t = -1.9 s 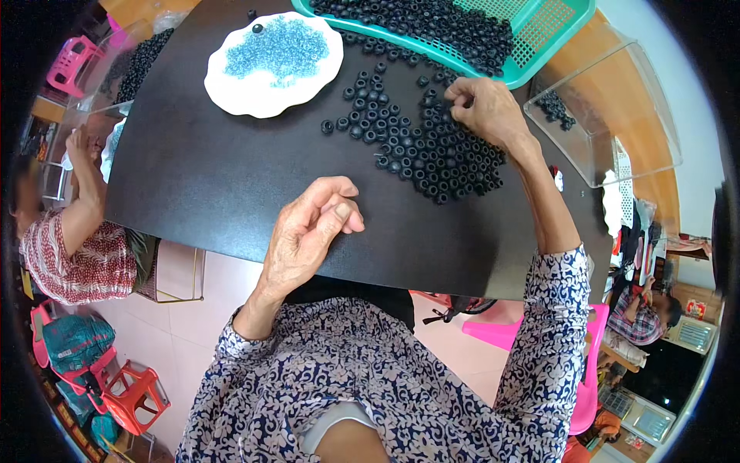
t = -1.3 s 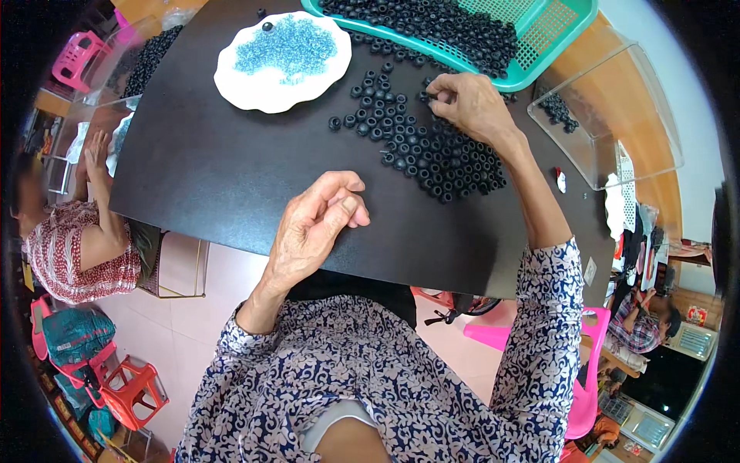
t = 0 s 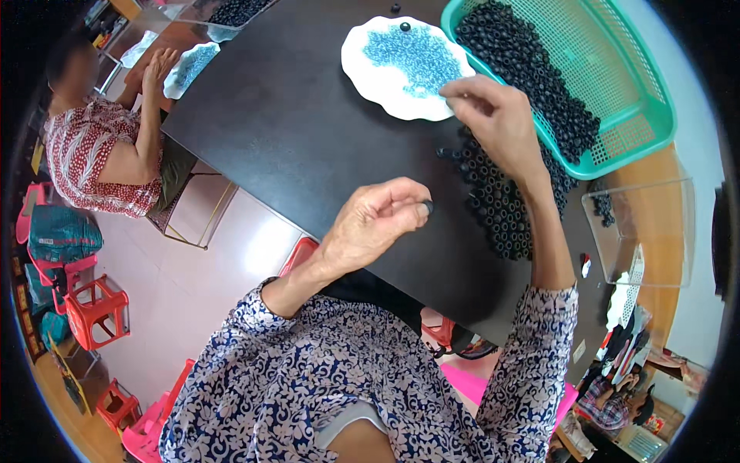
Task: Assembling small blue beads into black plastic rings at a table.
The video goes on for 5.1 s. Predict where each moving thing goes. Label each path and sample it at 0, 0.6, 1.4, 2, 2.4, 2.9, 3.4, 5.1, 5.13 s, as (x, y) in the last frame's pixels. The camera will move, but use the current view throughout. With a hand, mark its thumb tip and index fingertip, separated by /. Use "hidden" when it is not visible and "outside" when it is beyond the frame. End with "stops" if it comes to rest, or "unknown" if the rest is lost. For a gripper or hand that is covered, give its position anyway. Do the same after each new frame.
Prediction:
right hand: (458, 101)/(452, 93) (409, 77)/(403, 64) (407, 80)/(402, 71) (458, 220)/(457, 209) (451, 224)/(450, 214) (453, 220)/(448, 212) (541, 177)/(540, 165) (447, 221)/(450, 206) (445, 221)/(449, 207)

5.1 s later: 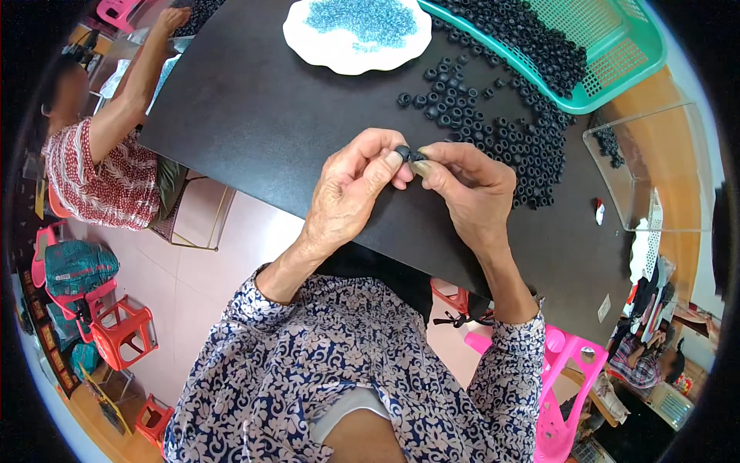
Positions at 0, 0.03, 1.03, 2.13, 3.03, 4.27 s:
black plastic ring: (402, 153) (402, 153) (407, 158) (420, 172) (426, 184) (419, 169)
small black plastic insert: (417, 156) (416, 157) (420, 161) (427, 177) hidden hidden
left hand: (394, 151)/(405, 151) (395, 152)/(406, 152) (401, 159)/(409, 157) (416, 173)/(419, 168) (424, 173)/(433, 185) (411, 162)/(422, 165)
right hand: (423, 170)/(424, 153) (422, 170)/(422, 154) (419, 173)/(424, 158) (429, 188)/(432, 170) (426, 193)/(433, 176) (428, 184)/(430, 166)

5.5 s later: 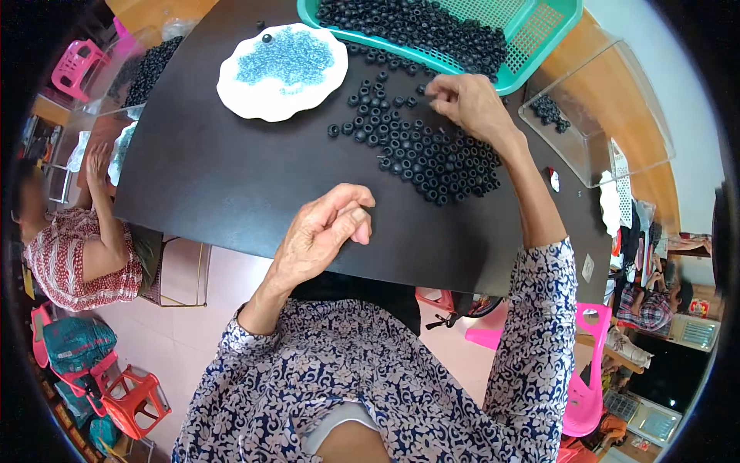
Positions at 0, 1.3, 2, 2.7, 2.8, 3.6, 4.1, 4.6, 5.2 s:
black plastic ring: hidden (354, 159) (350, 177) (365, 182) (368, 183) (365, 194) stops
left hand: (363, 211)/(370, 206) (338, 156)/(361, 159) (342, 179)/(351, 175) (358, 189)/(366, 183) (360, 190)/(366, 184) (358, 200)/(361, 194) (355, 204)/(361, 197) stops
right hand: (438, 103)/(434, 93) (365, 172)/(354, 148) (407, 84)/(405, 80) (323, 73)/(318, 68) (324, 76)/(318, 72) (297, 72)/(290, 70) (283, 79)/(274, 75) (288, 77)/(282, 71) (290, 83)/(286, 77)

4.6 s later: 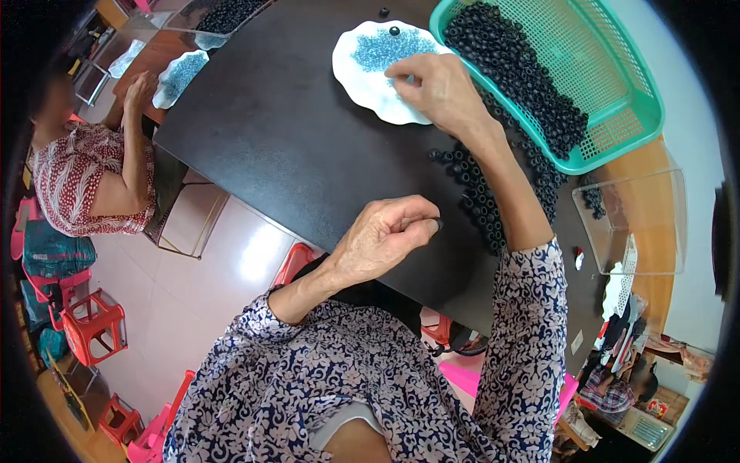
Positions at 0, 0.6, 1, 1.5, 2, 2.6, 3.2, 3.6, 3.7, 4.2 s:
black plastic ring: (438, 225) (440, 227) (427, 205) (436, 210) (438, 219) (433, 220) (435, 216) (435, 219) (437, 221) (434, 213)
small blue bead: hidden hidden (448, 172) (443, 211) hidden hidden hidden hidden hidden hidden
small black plastic insert: hidden hidden hidden hidden hidden hidden (469, 203) (449, 214) stops
left hand: (430, 229)/(433, 226) (430, 233)/(435, 227) (421, 205)/(430, 207) (431, 210)/(436, 211) (431, 216)/(441, 220) (428, 217)/(434, 223) (429, 214)/(437, 217) (428, 218)/(436, 220) (430, 218)/(437, 220) (426, 210)/(436, 212)
right hand: (402, 79)/(396, 70) (401, 86)/(398, 78) (456, 177)/(453, 166) (447, 222)/(449, 208) (459, 218)/(462, 209) (529, 183)/(531, 173) (480, 203)/(472, 198) (455, 211)/(450, 211) (450, 213)/(445, 214) (450, 225)/(440, 205)

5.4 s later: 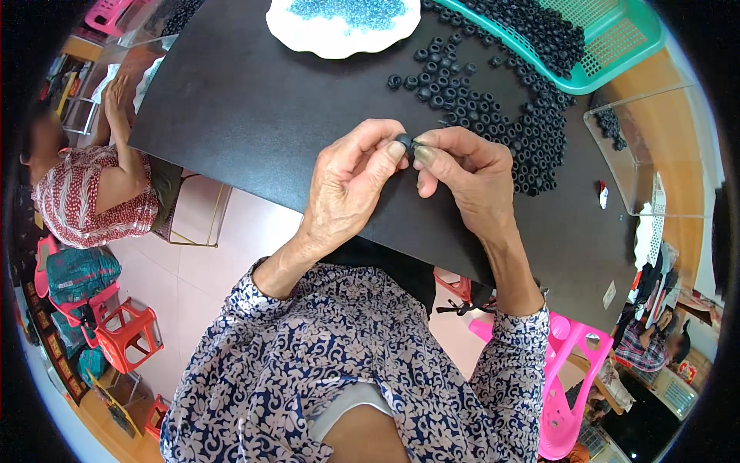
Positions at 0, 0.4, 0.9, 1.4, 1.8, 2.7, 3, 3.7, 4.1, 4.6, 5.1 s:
black plastic ring: (404, 144) (405, 146) (409, 150) (414, 158) (414, 163) (415, 148) (458, 145) hidden hidden hidden hidden
left hand: (399, 148)/(406, 141) (400, 148)/(409, 143) (402, 150)/(415, 149) (406, 155)/(418, 152) (405, 157)/(428, 158) (400, 140)/(422, 147) (398, 147)/(417, 152) (406, 162)/(420, 160) (414, 172)/(425, 166) (404, 167)/(419, 159) (409, 165)/(422, 161)
right hand: (424, 154)/(416, 144) (419, 164)/(419, 151) (416, 170)/(423, 164) (419, 175)/(428, 166) (418, 180)/(416, 149) (415, 175)/(412, 135) (474, 155)/(475, 132) (535, 113)/(531, 103) (551, 98)/(549, 94) (547, 123)/(544, 110) (534, 116)/(530, 109)

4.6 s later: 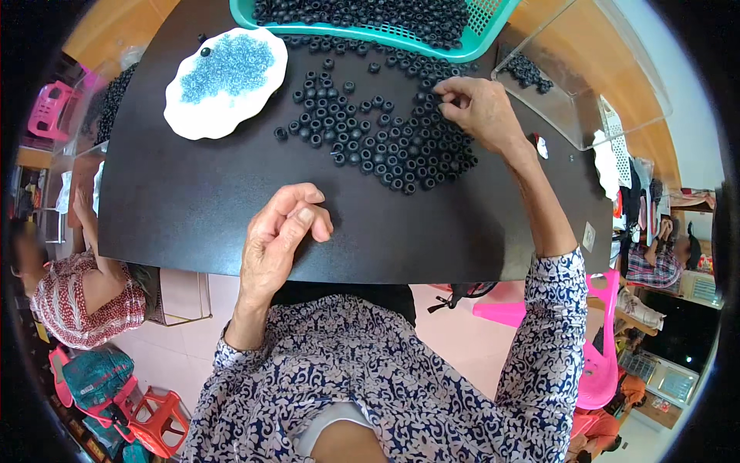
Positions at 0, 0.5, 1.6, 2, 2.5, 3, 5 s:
black plastic ring: hidden hidden (379, 92) (317, 162) (293, 198) (308, 200) (322, 212)
left hand: (306, 210)/(321, 196) (311, 206)/(324, 197) (312, 211)/(326, 201) (291, 189)/(314, 178) (282, 201)/(297, 188) (300, 208)/(310, 199) (315, 221)/(322, 211)
right hand: (449, 102)/(443, 89) (431, 101)/(428, 95) (384, 100)/(375, 82) (334, 169)/(317, 148) (305, 176)/(285, 161) (246, 73)/(235, 74) (255, 87)/(250, 83)

